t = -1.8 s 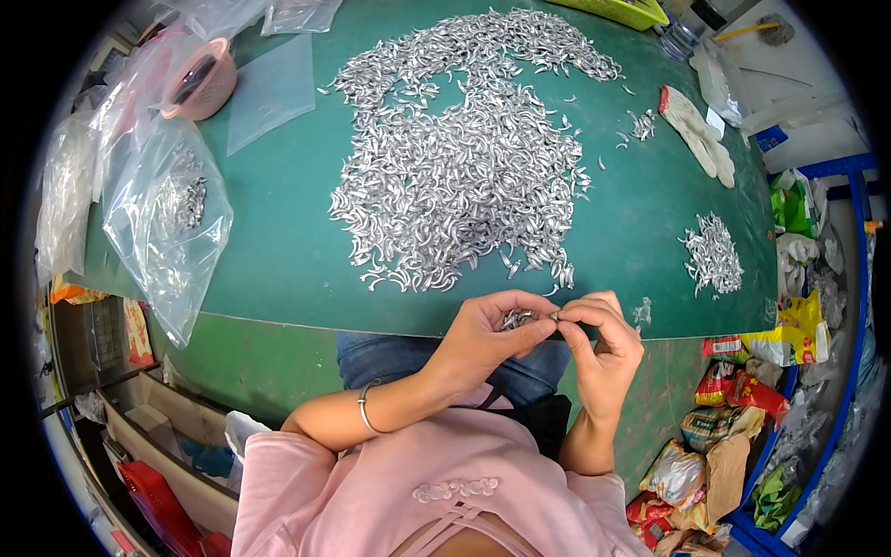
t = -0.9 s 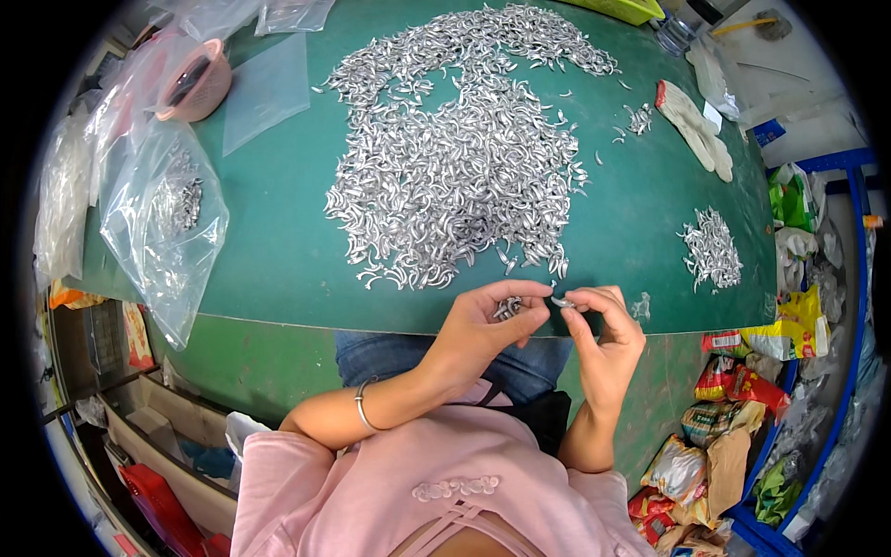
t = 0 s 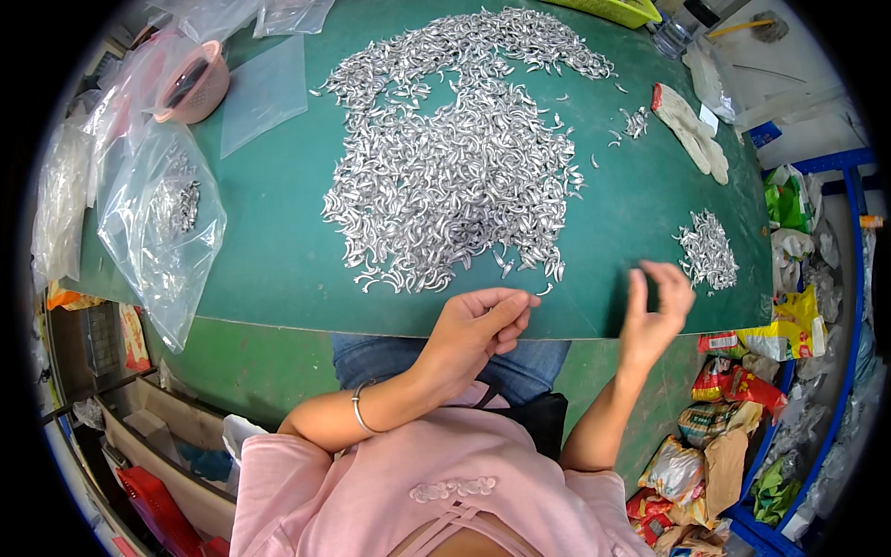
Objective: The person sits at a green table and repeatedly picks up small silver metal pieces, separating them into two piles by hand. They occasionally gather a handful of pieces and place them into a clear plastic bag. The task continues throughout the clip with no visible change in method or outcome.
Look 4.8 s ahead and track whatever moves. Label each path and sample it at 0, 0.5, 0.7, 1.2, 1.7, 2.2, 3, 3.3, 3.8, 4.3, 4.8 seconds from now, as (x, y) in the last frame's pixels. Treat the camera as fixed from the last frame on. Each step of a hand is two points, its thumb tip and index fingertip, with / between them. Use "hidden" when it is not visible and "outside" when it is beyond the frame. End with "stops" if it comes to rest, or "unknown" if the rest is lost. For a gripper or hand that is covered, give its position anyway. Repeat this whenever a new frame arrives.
curved silver metal piece: (631, 291) (665, 284) stops
curved silver metal piece: hidden (566, 269) (566, 270) (550, 311) hidden hidden hidden hidden hidden hidden hidden
curved silver metal piece: (546, 290) (546, 290) (546, 290) (546, 290) (546, 290) (556, 284) (657, 265) hidden hidden hidden hidden
left hand: (519, 294)/(536, 306) (515, 296)/(537, 295) (517, 297)/(537, 297) (540, 318)/(546, 307) (500, 289)/(516, 297) (508, 300)/(526, 291) (516, 297)/(531, 306) (508, 293)/(525, 307) (505, 295)/(521, 309) (505, 293)/(524, 308) (511, 295)/(526, 290)
right hand: (632, 276)/(642, 270) (574, 281)/(581, 274) (573, 281)/(580, 276) (552, 318)/(559, 313) (549, 303)/(565, 289) (557, 292)/(568, 286) (658, 279)/(660, 277) (598, 271)/(616, 247) (565, 264)/(573, 250) (539, 258)/(547, 246) (569, 260)/(564, 253)

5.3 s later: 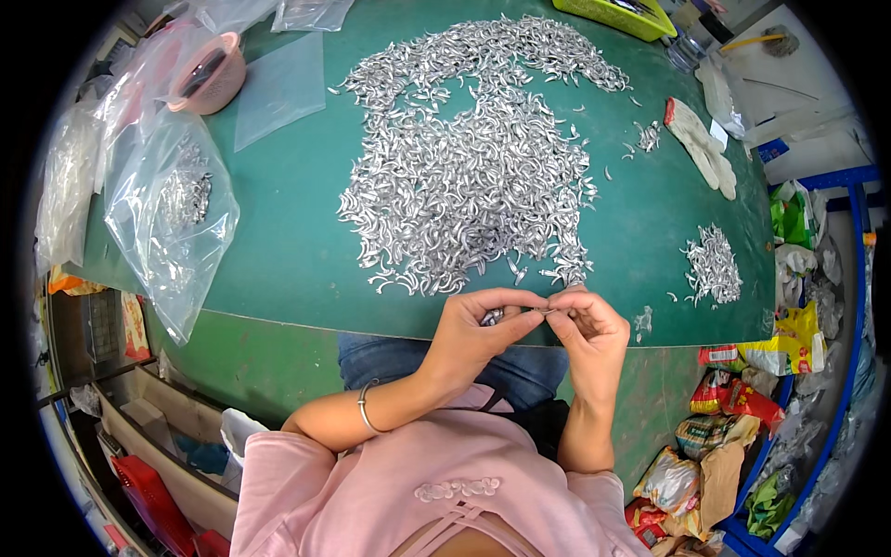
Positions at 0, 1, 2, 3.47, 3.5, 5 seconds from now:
handful of silver metal pieces: (491, 316) (501, 310) (501, 320) (511, 324) stops
curved silver metal piece: (546, 309) hidden (667, 285) stops
curved silver metal piece: hidden hidden hidden (576, 290) (578, 290) (555, 322)
left hand: (536, 321)/(542, 306) (532, 304)/(539, 303) (542, 319)/(544, 306) (517, 302)/(534, 308) (519, 302)/(537, 305) (544, 326)/(550, 315)
right hand: (546, 314)/(553, 302) (612, 289)/(625, 275) (554, 321)/(561, 311) (576, 296)/(589, 286) (576, 296)/(589, 287) (559, 328)/(564, 318)

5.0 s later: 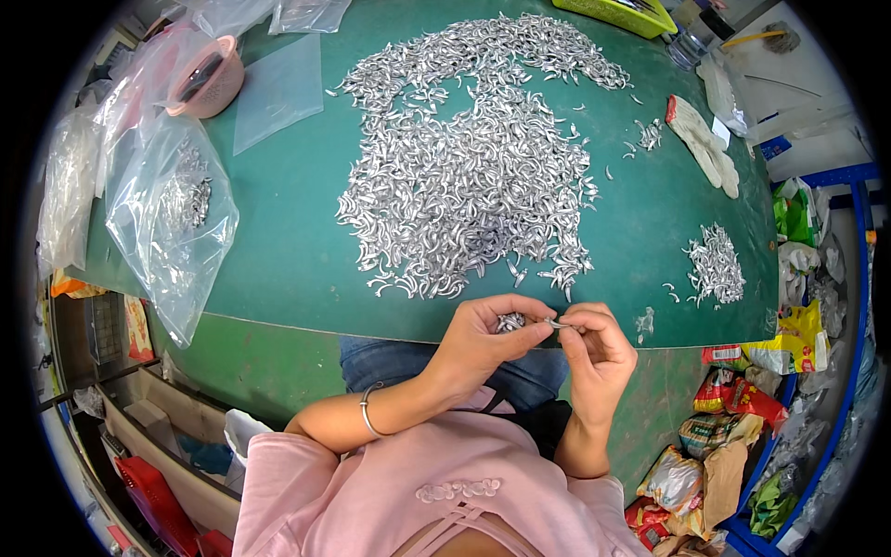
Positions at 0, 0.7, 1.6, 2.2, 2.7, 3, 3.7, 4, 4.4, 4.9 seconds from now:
handful of silver metal pieces: (510, 322) (511, 325) (508, 324) (508, 326) (511, 321) (509, 332) (518, 323) (522, 331) (512, 335) (504, 339)
curved silver metal piece: (555, 324) (565, 321) (559, 324) (560, 327) (531, 329) hidden hidden hidden hidden hidden
curved silver metal piece: (568, 294) (568, 294) (568, 294) (568, 294) (568, 294) (571, 290) (560, 326) (563, 336) (682, 283) hidden
left hand: (544, 329)/(551, 317) (550, 333)/(552, 314) (544, 326)/(549, 324) (545, 331)/(550, 326) (520, 315)/(530, 319) (519, 310)/(539, 316) (544, 323)/(558, 319) (547, 329)/(564, 325) (530, 313)/(543, 314) (521, 316)/(535, 302)
right hand: (559, 330)/(564, 320) (565, 328)/(568, 314) (569, 324)/(568, 319) (570, 325)/(566, 321) (595, 309)/(602, 304) (576, 301)/(584, 295) (563, 330)/(575, 327) (566, 338)/(578, 335) (682, 290)/(687, 290) (600, 272)/(614, 241)

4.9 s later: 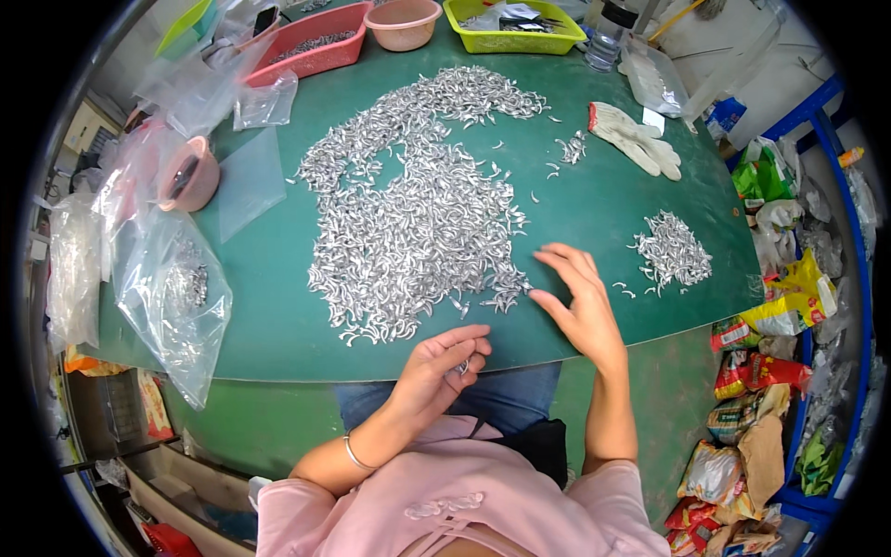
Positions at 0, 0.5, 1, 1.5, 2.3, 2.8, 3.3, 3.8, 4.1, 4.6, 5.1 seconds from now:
handful of silver metal pieces: (462, 366) (459, 360) (454, 378) (442, 388) (483, 350) (503, 351) (479, 322) (479, 284) (479, 256) hidden hidden
small cluster of silver metal pieces: (572, 148) (572, 148) (572, 148) (572, 148) (572, 148) (577, 148) (516, 250) (530, 247) hidden hidden hidden
curved silver metal piece: (535, 196) (535, 197) (494, 377) (493, 392) (669, 256) hidden hidden hidden hidden hidden hidden
curved silver metal piece: hidden hidden hidden hidden hidden hidden (571, 179) (571, 184) (528, 231) (531, 239) (549, 241)
left hand: (472, 343)/(486, 329) (471, 340)/(487, 329) (488, 376)/(495, 351) (485, 389)/(489, 375) (484, 312)/(506, 330) (515, 329)/(524, 317) (488, 298)/(504, 289) (500, 264)/(517, 262) (518, 250)/(522, 235) (525, 257)/(529, 244) (506, 238)/(519, 235)
right hand: (543, 289)/(549, 257) (541, 204)/(545, 198) (509, 376)/(510, 363) (508, 386)/(506, 374) (663, 258)/(668, 250) (569, 160)/(576, 132) (525, 271)/(520, 239) (576, 195)/(577, 188) (542, 242)/(541, 232) (540, 257)/(539, 237) (565, 255)/(567, 243)

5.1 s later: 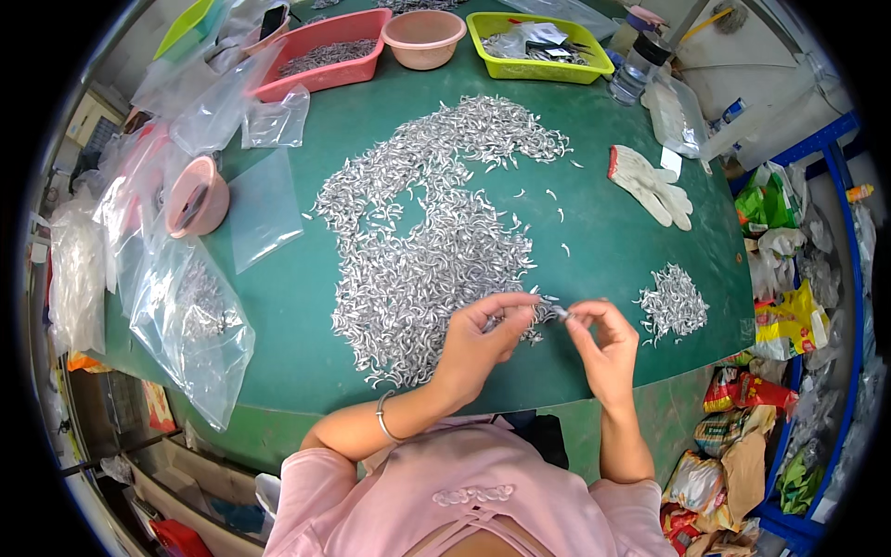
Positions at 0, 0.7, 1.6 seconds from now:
curved silver metal piece: (567, 249) (565, 250) (543, 302)
left hand: (523, 314)/(534, 307) (501, 294)/(517, 291) (529, 304)/(536, 296)
right hand: (573, 320)/(575, 310) (572, 258)/(575, 253) (550, 312)/(550, 301)

